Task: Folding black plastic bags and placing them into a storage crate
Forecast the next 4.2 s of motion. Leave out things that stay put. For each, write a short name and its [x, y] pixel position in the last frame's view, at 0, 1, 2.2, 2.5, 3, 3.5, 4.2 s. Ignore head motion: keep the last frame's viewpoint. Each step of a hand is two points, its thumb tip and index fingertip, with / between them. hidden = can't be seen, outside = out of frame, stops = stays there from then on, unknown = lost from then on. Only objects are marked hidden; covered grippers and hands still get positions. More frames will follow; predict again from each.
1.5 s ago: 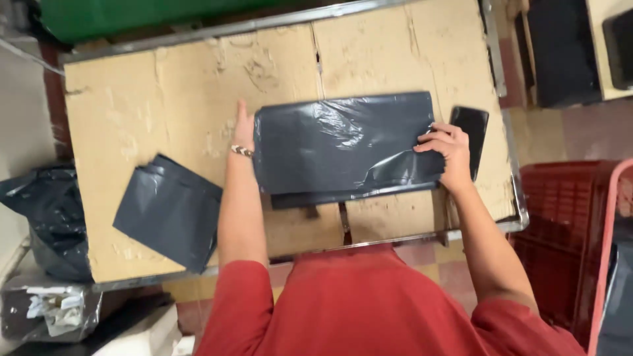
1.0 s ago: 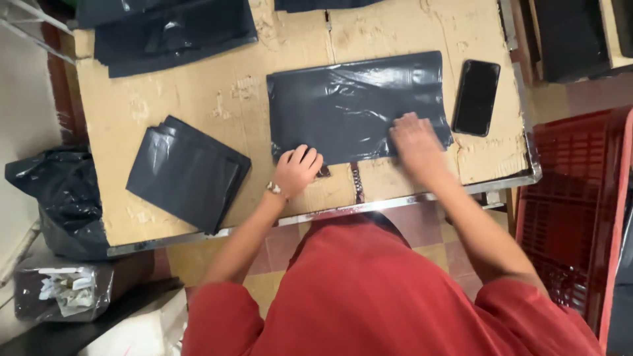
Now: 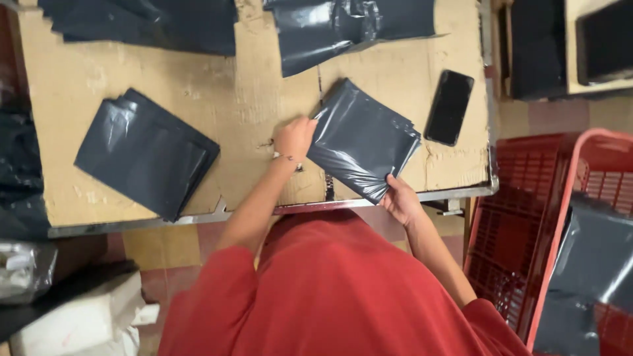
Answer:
black plastic bag: [363, 140] [283, 171] [142, 144] [163, 149] [324, 175] [569, 347] hidden
left hand: [317, 121]/[304, 130] [105, 137]/[96, 129] [132, 135]/[92, 109] [135, 119]/[113, 105] [283, 207]/[279, 178] [338, 182]/[344, 175] [234, 194]/[236, 187]
right hand: [387, 174]/[385, 179] [308, 175]/[311, 167] [154, 215]/[132, 192] [147, 219]/[141, 185] [370, 207]/[376, 191] outside [303, 103]/[314, 78]

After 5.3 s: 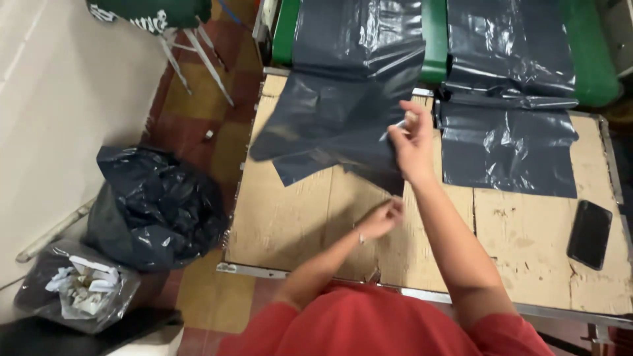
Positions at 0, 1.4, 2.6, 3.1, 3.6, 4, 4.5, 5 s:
black plastic bag: [341, 109] [369, 218] [349, 156] [343, 191] [346, 197] [354, 201] [386, 213] [350, 204]
left hand: [403, 213]/[404, 204] [225, 191]/[252, 187] [326, 153]/[320, 146] [257, 150]/[277, 146] [311, 248]/[303, 222] [313, 264]/[306, 263] [343, 176]/[347, 195] [320, 174]/[309, 169]
right hand: [395, 127]/[405, 103] [507, 210]/[507, 213] [387, 113]/[394, 84] [407, 198]/[403, 193] [406, 229]/[407, 227] [339, 270]/[335, 245] [397, 255]/[389, 250] [469, 223]/[462, 220]

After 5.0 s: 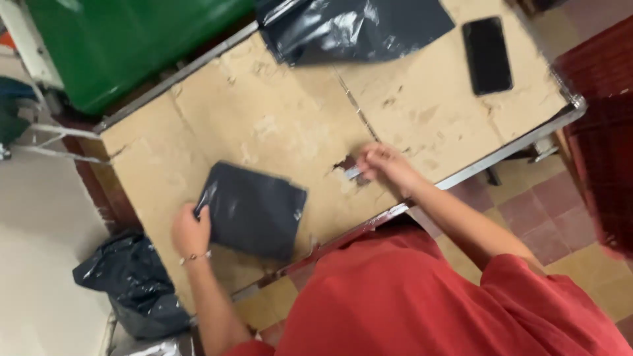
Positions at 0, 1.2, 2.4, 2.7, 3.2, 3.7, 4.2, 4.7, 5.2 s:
black plastic bag: [351, 28] [361, 33] [431, 138] [354, 76] [353, 74] [368, 107] [374, 118] [397, 127] [428, 120]
left hand: [209, 205]/[199, 206] [275, 112]/[271, 114] [320, 209]/[321, 232] [268, 76]/[268, 74] [316, 76]/[302, 60] [274, 97]/[309, 89] [339, 174]/[332, 164] [413, 193]/[408, 189] [383, 115]/[371, 122]
right hand: [364, 151]/[360, 149] [472, 11]/outside [579, 29]/[568, 26] outside [374, 1]/outside [430, 62]/[427, 62] [433, 152]/[419, 129] [399, 200]/[388, 180] [454, 154]/[443, 157]

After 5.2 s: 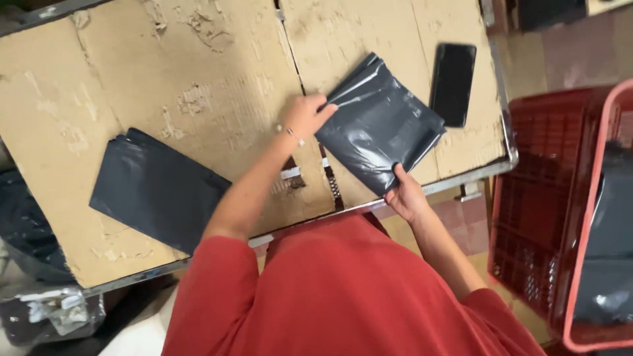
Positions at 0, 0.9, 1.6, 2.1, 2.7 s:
black plastic bag: [381, 124] [166, 192] [177, 189] [295, 242] [611, 292]
left hand: [336, 109]/[323, 111] [117, 183]/[90, 188] [147, 167]/[133, 154] [256, 279]/[246, 270] [302, 190]/[303, 180]
right hand: [396, 163]/[386, 163] [222, 214]/[227, 209] [212, 197]/[227, 162] [344, 245]/[345, 227] [627, 310]/[631, 312]

